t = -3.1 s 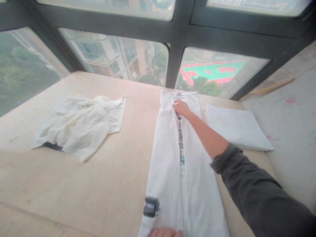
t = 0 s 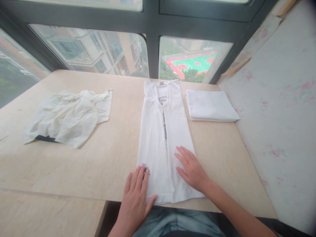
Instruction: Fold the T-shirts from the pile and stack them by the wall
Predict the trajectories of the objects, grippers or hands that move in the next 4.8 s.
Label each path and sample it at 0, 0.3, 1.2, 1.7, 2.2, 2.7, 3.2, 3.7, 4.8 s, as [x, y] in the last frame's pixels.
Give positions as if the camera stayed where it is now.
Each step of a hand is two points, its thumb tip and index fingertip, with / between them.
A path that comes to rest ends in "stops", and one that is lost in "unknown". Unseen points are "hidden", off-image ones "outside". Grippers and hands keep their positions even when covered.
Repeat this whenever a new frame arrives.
white T-shirt with black patch: [165, 138] [166, 138] [167, 153] [172, 146] [166, 134] [166, 133] [165, 133] [165, 136] [164, 136]
left hand: [155, 193]/[150, 172] [147, 200]/[154, 182] [133, 219]/[144, 210] [133, 150]/[137, 146] [144, 128]/[141, 129] [140, 125]/[138, 127] [142, 150]/[138, 148] [139, 168]/[134, 162] [153, 183]/[154, 170]
right hand: [179, 167]/[173, 154] [190, 195]/[184, 176] [213, 210]/[200, 207] [212, 149]/[204, 143] [189, 125]/[189, 121] [187, 122]/[187, 119] [195, 148]/[193, 145] [199, 161]/[197, 154] [191, 172]/[182, 165]

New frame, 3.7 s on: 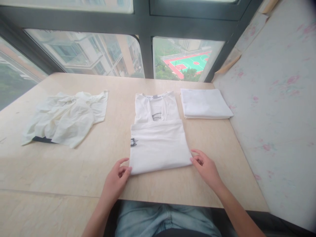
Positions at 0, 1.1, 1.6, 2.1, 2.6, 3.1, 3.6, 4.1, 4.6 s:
white T-shirt with black patch: [159, 134] [158, 134] [160, 152] [161, 165] [161, 176] [158, 144] [156, 143] [156, 144] [156, 145]
left hand: [133, 166]/[129, 160] [147, 180]/[148, 168] [142, 211]/[149, 199] [127, 219]/[139, 214] [107, 219]/[109, 211] [135, 128]/[133, 124] [149, 142]/[149, 132] [136, 169]/[136, 163] [134, 165]/[132, 168]
right hand: [192, 158]/[191, 152] [184, 168]/[175, 162] [195, 192]/[187, 189] [204, 206]/[194, 205] [225, 189]/[218, 185] [175, 118]/[174, 115] [164, 133]/[160, 126] [183, 142]/[181, 135] [182, 143]/[179, 136]

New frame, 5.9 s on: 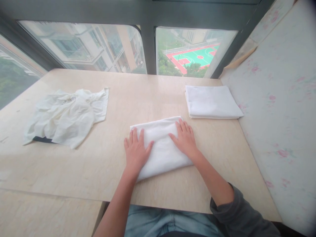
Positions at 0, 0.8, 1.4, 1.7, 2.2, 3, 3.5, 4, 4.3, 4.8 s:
white T-shirt with black patch: [161, 147] [162, 148] [161, 148] [163, 151] [169, 159] [282, 94] [216, 94] [221, 93] [218, 95] [214, 97]
left hand: [151, 141]/[142, 130] [138, 145]/[130, 135] [133, 162]/[134, 160] [142, 166]/[142, 168] [147, 177]/[145, 171] [185, 85]/[180, 83] [193, 105]/[191, 103] [195, 101]/[194, 99] [194, 108]/[193, 105] [208, 98]/[206, 92]
right hand: [171, 133]/[176, 122] [184, 132]/[188, 122] [191, 152]/[187, 152] [191, 153]/[189, 156] [200, 160]/[196, 161] [287, 84]/[283, 87] [236, 106]/[236, 106] [249, 100]/[250, 98] [243, 109]/[244, 106] [219, 93]/[218, 88]

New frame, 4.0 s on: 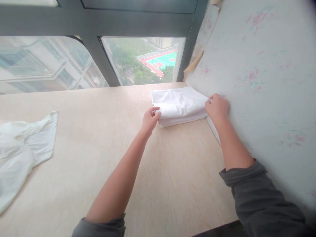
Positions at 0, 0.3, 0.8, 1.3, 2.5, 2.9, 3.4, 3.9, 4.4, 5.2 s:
cream T-shirt with small lettering: [19, 153] [19, 153] [19, 153] [19, 153] [8, 162] [101, 162] [140, 173] [143, 179] [145, 181] [149, 181]
left hand: [161, 113]/[161, 109] [161, 119]/[161, 115] [173, 106]/[171, 100] [165, 115]/[162, 109] [46, 168]/[41, 166] [130, 196]/[135, 187] [132, 181]/[136, 175] [109, 175]/[108, 178] outside/[76, 226] outside
right hand: [209, 102]/[210, 100] [207, 111]/[207, 108] [185, 98]/[183, 93] [184, 98]/[186, 93] [140, 163]/[134, 154] [144, 154]/[142, 147] [155, 179]/[153, 169] [151, 170]/[148, 163] [130, 147]/[128, 148] [156, 198]/[153, 200]

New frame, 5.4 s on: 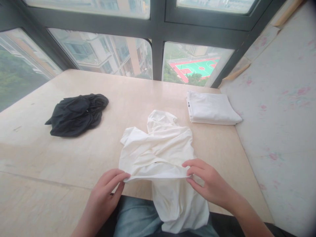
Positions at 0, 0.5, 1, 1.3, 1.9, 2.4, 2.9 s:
cream T-shirt with small lettering: [164, 163] [165, 165] [165, 165] [168, 167] [169, 166] [172, 167] [175, 172]
left hand: [122, 181]/[128, 177] [136, 186]/[135, 173] [135, 171]/[138, 164] [135, 155]/[136, 160] [140, 153]/[138, 156] [134, 166]/[132, 169] [120, 142]/[121, 140]
right hand: [190, 178]/[187, 179] [187, 180]/[190, 185] [191, 171]/[188, 166] [197, 160]/[194, 162] [193, 169]/[189, 163] [197, 158]/[198, 164] [210, 170]/[200, 159]

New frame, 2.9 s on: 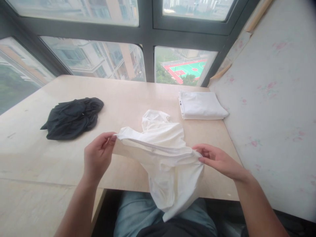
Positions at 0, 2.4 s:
cream T-shirt with small lettering: [167, 161] [149, 133]
left hand: [116, 138]/[117, 137] [117, 82]/[115, 88]
right hand: [198, 158]/[191, 150] [172, 79]/[169, 78]

